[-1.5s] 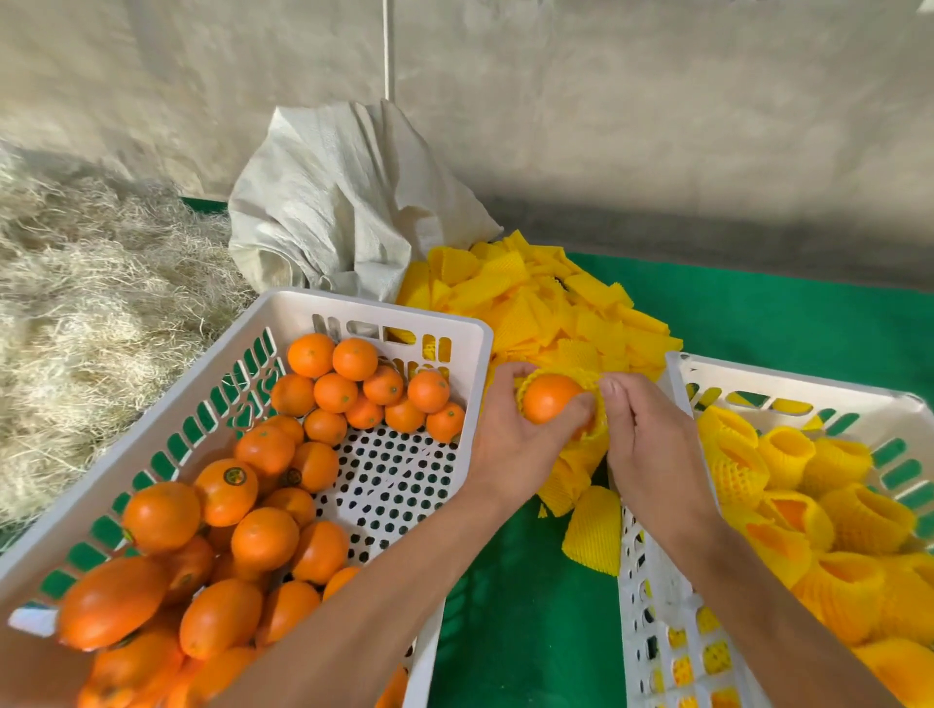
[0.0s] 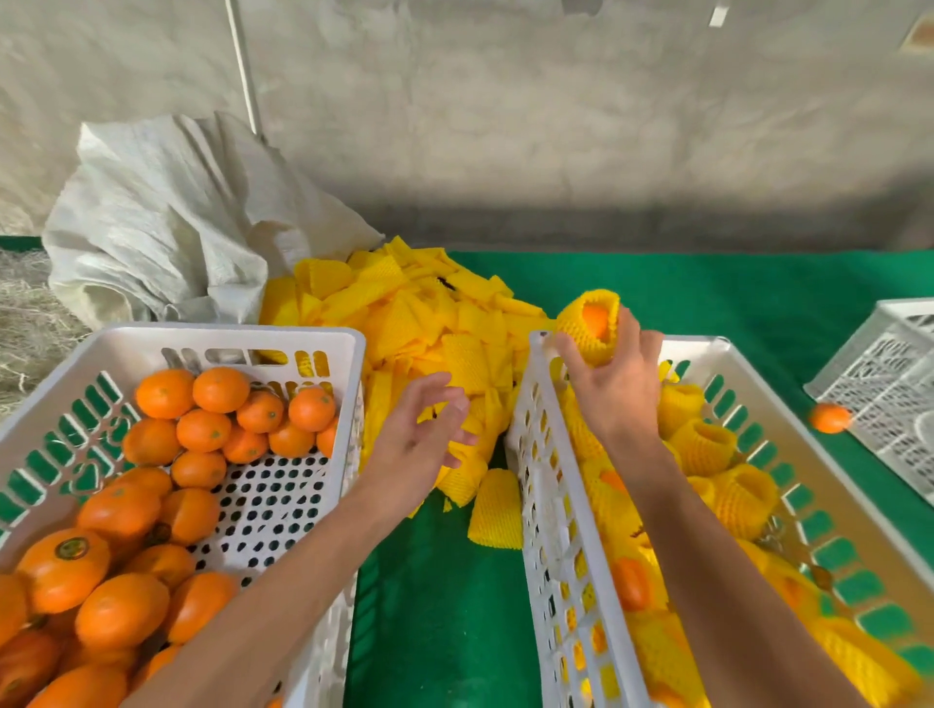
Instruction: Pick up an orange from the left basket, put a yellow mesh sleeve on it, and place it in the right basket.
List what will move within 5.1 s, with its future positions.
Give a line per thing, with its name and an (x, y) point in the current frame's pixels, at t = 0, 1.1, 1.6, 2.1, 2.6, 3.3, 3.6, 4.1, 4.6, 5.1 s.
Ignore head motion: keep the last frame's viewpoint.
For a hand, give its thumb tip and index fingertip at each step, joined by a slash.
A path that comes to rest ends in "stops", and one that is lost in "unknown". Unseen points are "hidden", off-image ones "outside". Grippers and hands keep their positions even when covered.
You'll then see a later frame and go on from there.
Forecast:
orange: (593, 324) (580, 375) stops
yellow mesh sleeve: (588, 327) (577, 374) stops
orange with sticker: (63, 568) (72, 524) (184, 414) (381, 363) (363, 359) (415, 394) (426, 373) (447, 393) (441, 406) (435, 410)
yellow mesh sleeve: hidden hidden hidden hidden (448, 378) (456, 411) (474, 417) (470, 429) (445, 392) (441, 389)
left hand: (457, 400)/(455, 379) (104, 558)/(79, 499) (254, 419)/(212, 407) (395, 359)/(361, 333) (352, 347)/(342, 332) (450, 409)/(419, 381) (429, 377)/(434, 388) (435, 369)/(438, 379) (473, 411)/(422, 389) (462, 399)/(428, 390)
right hand: (562, 338)/(616, 314) (161, 497)/(170, 457) (332, 395)/(326, 382) (420, 435)/(414, 405) (426, 369)/(436, 379) (445, 425)/(446, 387) (473, 401)/(489, 430) (463, 415)/(458, 392) (471, 385)/(471, 379) (476, 401)/(466, 390)

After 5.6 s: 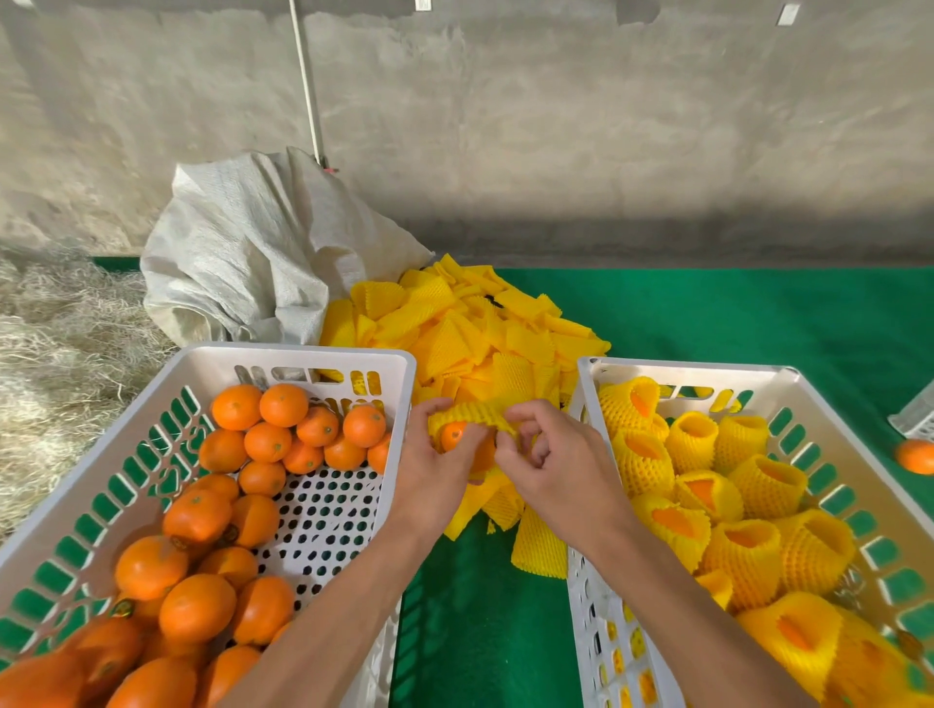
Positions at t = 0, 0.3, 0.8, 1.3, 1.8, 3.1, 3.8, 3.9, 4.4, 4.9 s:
orange with sticker: (467, 441) (485, 435) (464, 420) (461, 421) (505, 416) (678, 402) stops
yellow mesh sleeve: (471, 420) (488, 412) (472, 408) (464, 408) (505, 414) (678, 399) stops
orange: (283, 404) (283, 404) (283, 404) (283, 404) (283, 404) (283, 404) (289, 401) (289, 401) (388, 377) (474, 400)
left hand: (482, 421)/(459, 405) (506, 444)/(491, 418) (479, 415)/(440, 416) (491, 426)/(453, 390) (496, 412)/(505, 395) (361, 418)/(374, 416) (307, 419)/(278, 375) (304, 419)/(281, 379) (414, 378)/(379, 349) (480, 386)/(487, 394)
right hand: (497, 435)/(504, 414) (515, 430)/(518, 403) (487, 443)/(501, 398) (499, 432)/(496, 395) (485, 447)/(526, 377) (504, 409)/(524, 371) (477, 482)/(487, 429) (486, 480)/(485, 442) (485, 455)/(496, 466) (494, 421)/(507, 410)

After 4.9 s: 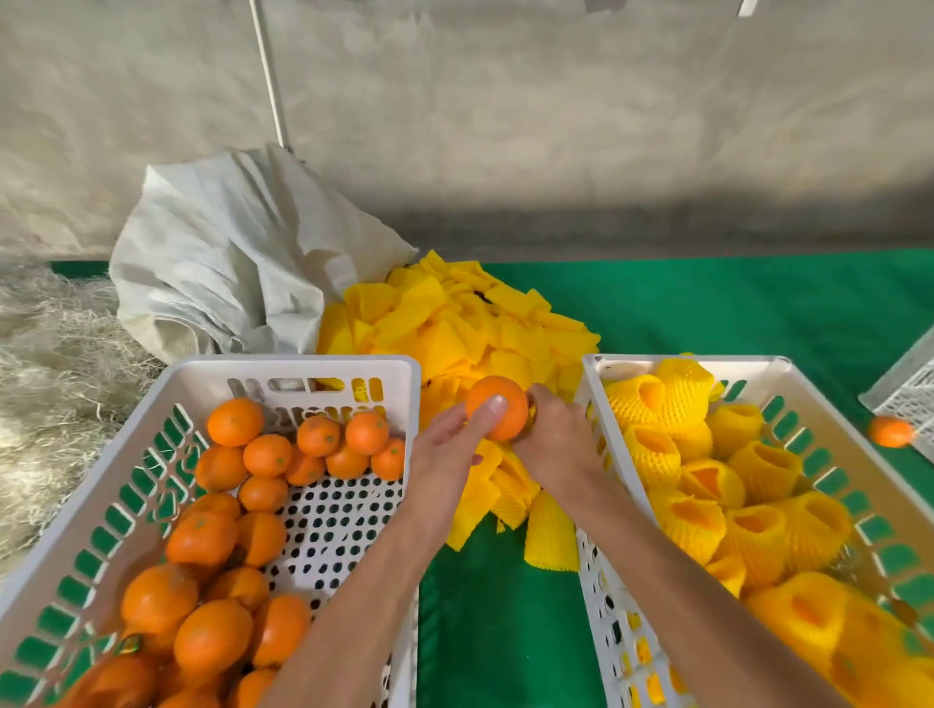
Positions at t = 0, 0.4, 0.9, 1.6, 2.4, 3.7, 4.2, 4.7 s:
orange: (496, 407) (509, 419) (507, 434) (491, 433) (475, 416) (694, 345) (704, 397) (712, 444)
yellow mesh sleeve: hidden (525, 453) (539, 414) (494, 400) (481, 401) (694, 339) (703, 393) (712, 441)
left hand: (504, 395)/(506, 400) (514, 399)/(519, 411) (528, 420)/(502, 432) (497, 427)/(511, 428) (499, 419)/(460, 401) (527, 427)/(508, 402) (516, 438)/(517, 422) (461, 410)/(473, 400)
right hand: (507, 423)/(519, 411) (521, 440)/(510, 443) (541, 388)/(534, 403) (505, 420)/(507, 392) (500, 435)/(512, 428) (665, 351)/(711, 365) (671, 420)/(721, 426) (487, 445)/(490, 426)

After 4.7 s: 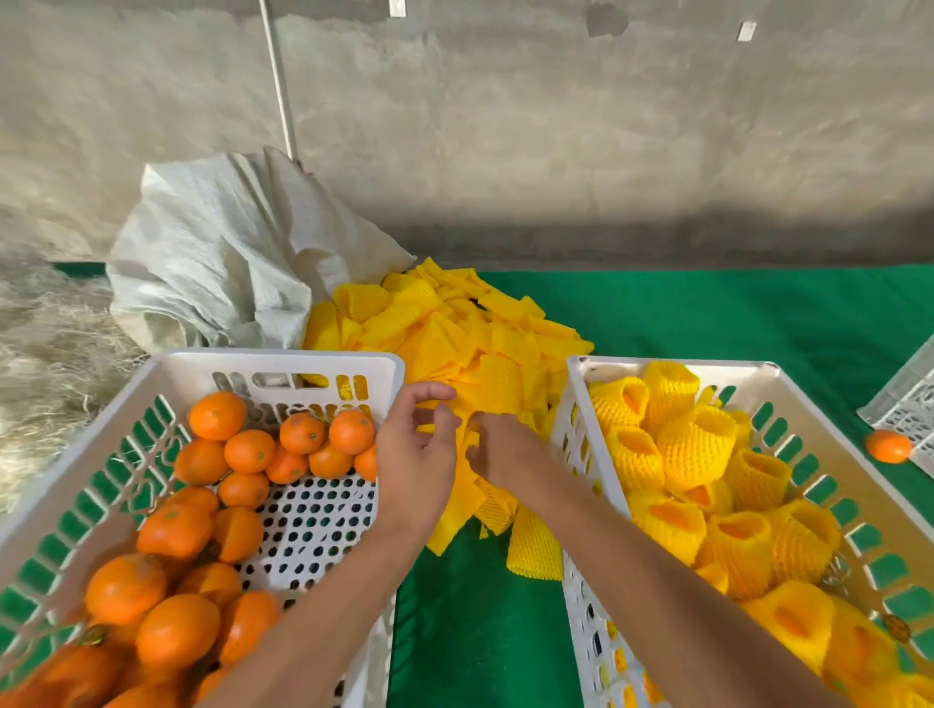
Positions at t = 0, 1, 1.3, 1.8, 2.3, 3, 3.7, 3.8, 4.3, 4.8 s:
orange: (302, 434) (306, 427) (315, 390) (461, 404) (444, 408) (471, 401) (469, 429) (473, 434) (470, 418) (474, 417)
yellow mesh sleeve: hidden (462, 434) (463, 407) (496, 389) (493, 413) (504, 421) (475, 415) (474, 414) (473, 405) (474, 403)
left hand: (440, 405)/(451, 394) (322, 449)/(287, 419) (344, 406)/(312, 375) (488, 398)/(472, 392) (464, 407)/(449, 395) (462, 387)/(472, 395) (488, 407)/(447, 435) (483, 409)/(441, 410) (501, 424)/(473, 419) (496, 428)/(482, 406)
right hand: (471, 446)/(475, 428) (459, 433)/(461, 409) (452, 408)/(472, 379) (495, 386)/(488, 384) (494, 407)/(504, 425) (494, 404)/(493, 416) (482, 400)/(481, 401) (483, 400)/(480, 394) (502, 408)/(494, 403) (496, 415)/(498, 379)

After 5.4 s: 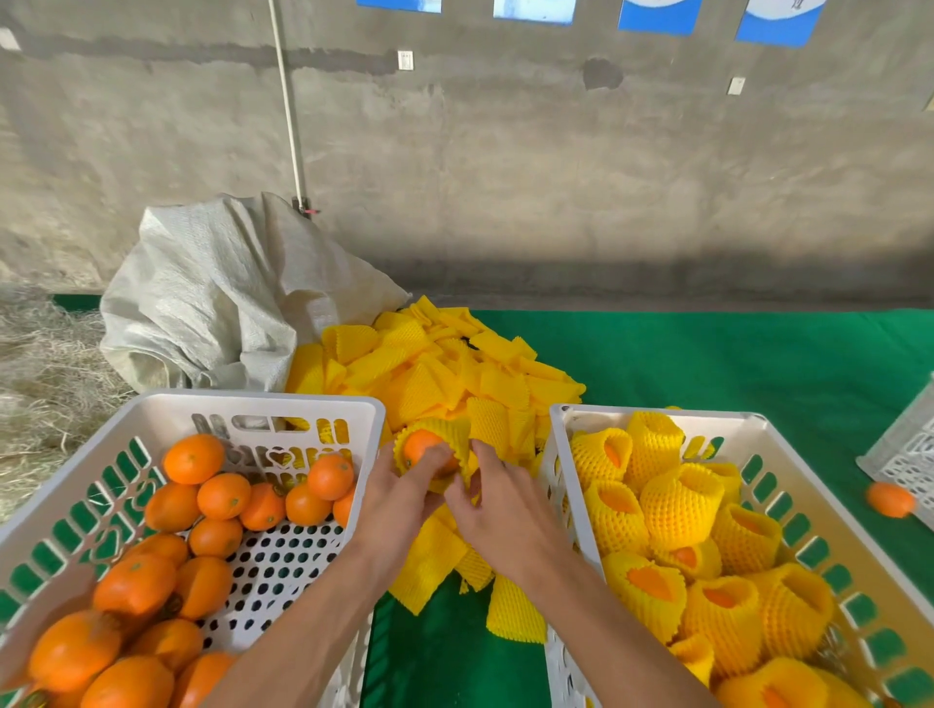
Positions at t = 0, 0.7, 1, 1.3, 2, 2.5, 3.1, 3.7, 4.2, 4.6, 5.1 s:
orange: (429, 450) (435, 453) (437, 451) (426, 455) (704, 438) (710, 556) stops
yellow mesh sleeve: (436, 439) (435, 442) (438, 439) (429, 446) (704, 429) (710, 547) (709, 560) stops
left hand: (452, 452)/(441, 447) (444, 458)/(417, 416) (454, 457)/(438, 435) (437, 448)/(422, 437) (458, 457)/(473, 475) (474, 488)/(478, 503) (419, 443)/(433, 459) (439, 446)/(452, 481) (458, 453)/(467, 468) (451, 472)/(459, 480) (440, 479)/(456, 469)
right hand: (453, 466)/(469, 432) (452, 475)/(465, 438) (465, 461)/(472, 416) (430, 507)/(456, 411) (653, 438)/(714, 464) (676, 557)/(735, 534) (454, 548)/(460, 498) (453, 515)/(450, 527) (465, 461)/(469, 451) (477, 464)/(486, 443) (491, 452)/(479, 457)

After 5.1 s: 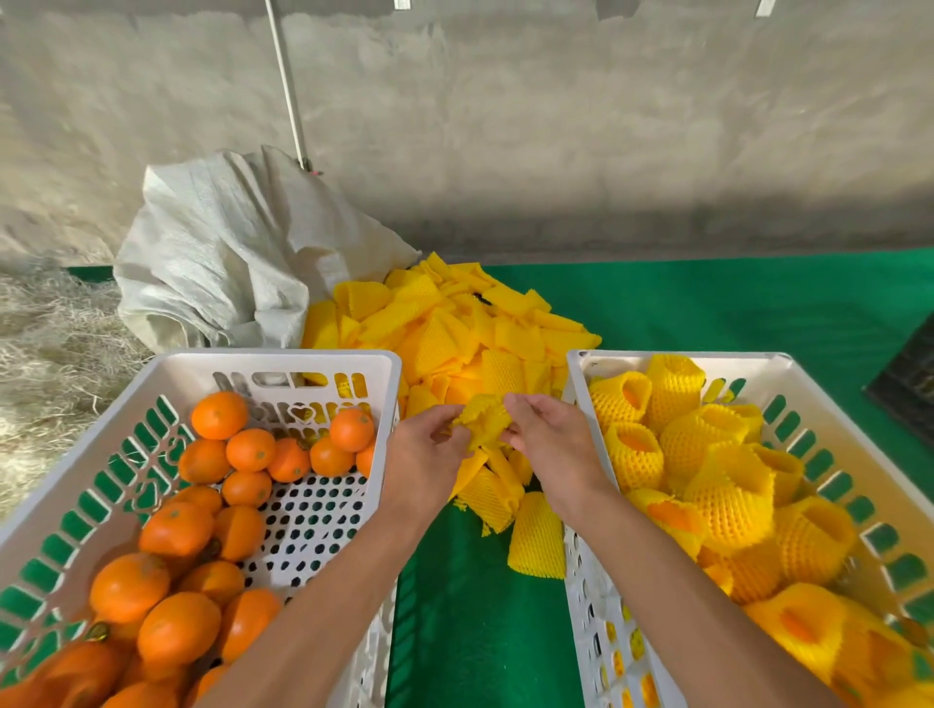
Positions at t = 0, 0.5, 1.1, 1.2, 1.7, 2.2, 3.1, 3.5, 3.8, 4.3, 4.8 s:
orange: (352, 428) (352, 428) (352, 428) (352, 428) (351, 431) (463, 407) (436, 402) (445, 404) (452, 407) (477, 409) (476, 408)
yellow mesh sleeve: (485, 420) (487, 429) (478, 406) (480, 403) (487, 399) (500, 405) (437, 391) (444, 397) (452, 402) (475, 409) (475, 409)
left hand: (459, 425)/(474, 416) (467, 412)/(485, 413) (354, 348)/(361, 349) (323, 375)/(326, 381) (373, 433)/(349, 446) (482, 423)/(445, 362) (423, 383)/(440, 374) (436, 383)/(451, 374) (438, 387)/(439, 374) (440, 388)/(469, 390) (445, 392)/(469, 393)
right hand: (509, 397)/(497, 403) (509, 400)/(488, 401) (508, 387)/(500, 381) (509, 385)/(504, 379) (513, 381)/(511, 375) (517, 374)/(513, 366) (485, 400)/(488, 355) (471, 393)/(475, 383) (477, 403)/(477, 395) (515, 400)/(502, 396) (515, 395)/(500, 393)

